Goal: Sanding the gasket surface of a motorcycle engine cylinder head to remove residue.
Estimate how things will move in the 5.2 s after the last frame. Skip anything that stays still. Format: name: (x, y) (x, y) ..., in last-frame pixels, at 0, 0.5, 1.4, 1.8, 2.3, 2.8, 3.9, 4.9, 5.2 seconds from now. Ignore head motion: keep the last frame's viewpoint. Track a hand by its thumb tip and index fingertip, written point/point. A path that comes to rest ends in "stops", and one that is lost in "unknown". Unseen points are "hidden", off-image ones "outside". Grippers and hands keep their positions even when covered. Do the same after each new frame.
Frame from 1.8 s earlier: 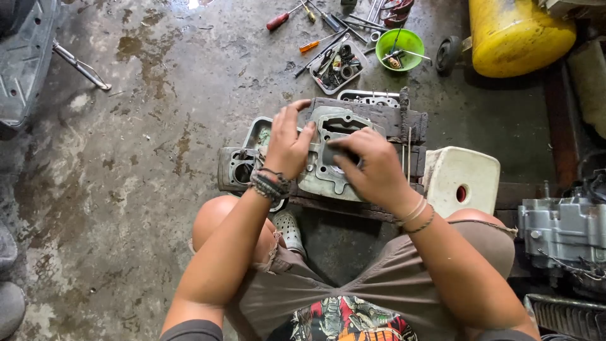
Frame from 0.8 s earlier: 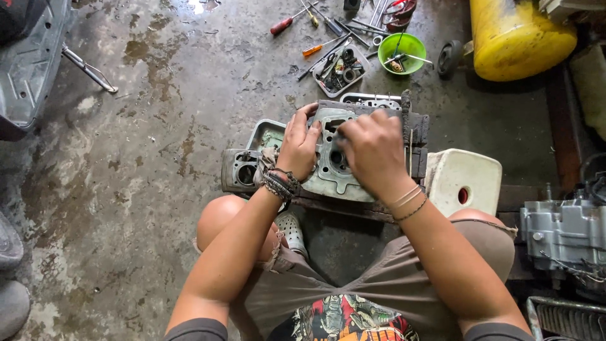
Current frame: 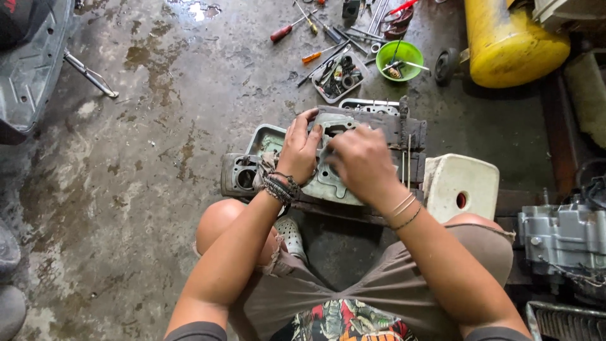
small grey piece of sandpaper: (329, 154) (351, 140) (340, 144) (330, 153) (329, 151) (332, 151) (333, 151) (341, 142) (339, 143)
right hand: (329, 162)/(330, 151) (350, 147)/(352, 137) (340, 148)/(347, 141) (329, 164)/(336, 154) (330, 164)/(335, 156) (331, 158)/(339, 153) (333, 157)/(340, 152) (344, 145)/(350, 141) (340, 151)/(345, 146)

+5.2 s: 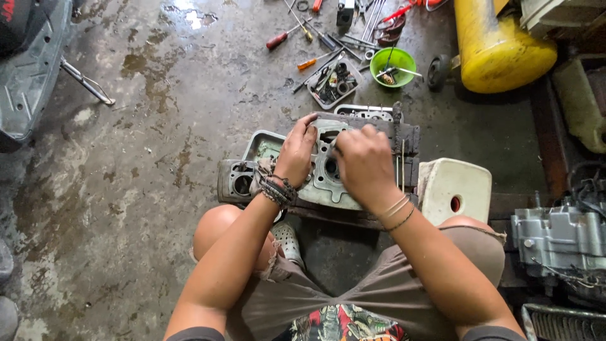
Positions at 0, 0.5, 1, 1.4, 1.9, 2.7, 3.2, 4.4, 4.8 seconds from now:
small grey piece of sandpaper: (334, 149) (336, 147) (335, 150) (325, 157) (330, 151) (335, 148) (371, 135) (324, 160) (336, 146)
right hand: (335, 157)/(340, 152) (339, 153)/(345, 146) (335, 155)/(342, 151) (328, 163)/(331, 158) (331, 160)/(337, 154) (337, 155)/(342, 150) (371, 138)/(379, 130) (325, 168)/(330, 163) (339, 154)/(344, 148)

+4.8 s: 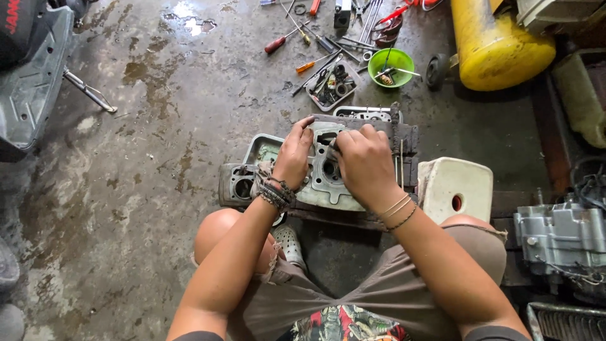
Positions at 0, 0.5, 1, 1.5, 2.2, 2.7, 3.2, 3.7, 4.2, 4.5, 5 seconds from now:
small grey piece of sandpaper: (333, 148) (332, 152) (327, 159) (326, 158) (349, 145) (342, 144) (351, 158) (358, 161) (348, 149) (351, 153) (355, 163)
left hand: (309, 131)/(316, 117) (309, 129)/(315, 116) (309, 130)/(316, 117) (309, 131)/(316, 118) (325, 138)/(326, 124) (340, 156)/(336, 156) (317, 135)/(297, 105) (314, 139)/(303, 109) (313, 139)/(312, 112) stops
right hand: (337, 156)/(342, 149) (336, 159)/(341, 154) (334, 166)/(332, 158) (326, 164)/(329, 157) (350, 148)/(356, 139) (347, 147)/(355, 133) (349, 163)/(362, 163) (360, 169)/(371, 165) (349, 156)/(358, 154) (350, 161)/(360, 159) (356, 171)/(366, 169)

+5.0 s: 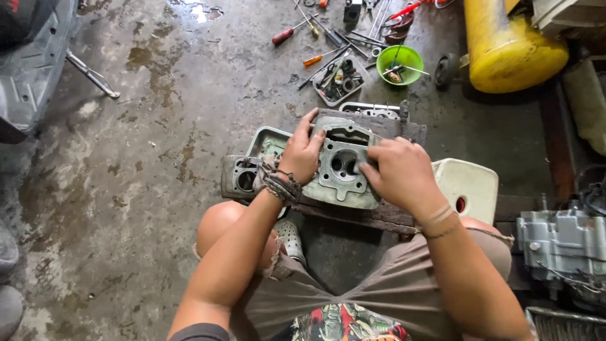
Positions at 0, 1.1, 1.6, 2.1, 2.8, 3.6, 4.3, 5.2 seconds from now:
small grey piece of sandpaper: (363, 160) (361, 157) (347, 141) (358, 155) (355, 160) (355, 153) (357, 153) (349, 172)
right hand: (364, 168)/(374, 167) (358, 166)/(371, 165) (347, 150)/(357, 151) (360, 163)/(370, 162) (357, 164)/(365, 161) (356, 161)/(367, 158) (358, 160)/(369, 161) (350, 178)/(361, 180)

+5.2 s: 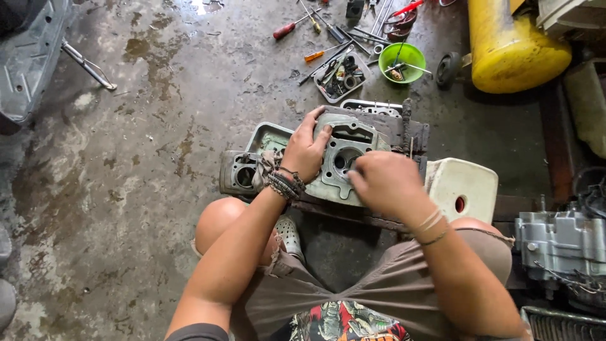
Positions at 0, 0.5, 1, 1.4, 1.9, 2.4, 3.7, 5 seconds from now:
small grey piece of sandpaper: (351, 170) (371, 135) (368, 155) (369, 157) (371, 160) (373, 162) (360, 160) (383, 122)
left hand: (329, 127)/(326, 107) (315, 129)/(324, 117) (319, 139)/(308, 122) (328, 137)/(325, 119) (328, 138)/(326, 120) (331, 145)/(313, 115) stops
right hand: (352, 177)/(364, 178) (372, 135)/(372, 157) (369, 151)/(385, 164) (356, 173)/(368, 178) (370, 160)/(381, 160) (377, 164)/(390, 170) (365, 163)/(374, 164) (383, 129)/(395, 128)

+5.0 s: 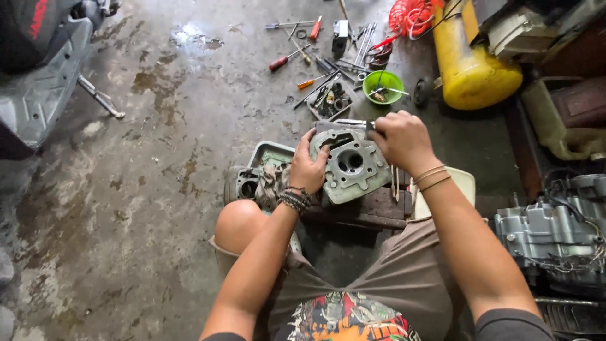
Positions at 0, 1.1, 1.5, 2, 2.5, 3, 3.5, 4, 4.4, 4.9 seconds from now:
small grey piece of sandpaper: (370, 130) (361, 135) (352, 144) (368, 138) (368, 144) (361, 151) (354, 162) (341, 156) (350, 145) (347, 156)
right hand: (371, 136)/(381, 134) (362, 140)/(371, 140) (352, 148)/(362, 148) (368, 146)/(377, 146) (368, 149)/(376, 150) (364, 157)/(370, 154) (355, 167)/(362, 166) (344, 161)/(349, 160) (354, 148)/(362, 145) (349, 160)/(354, 153)

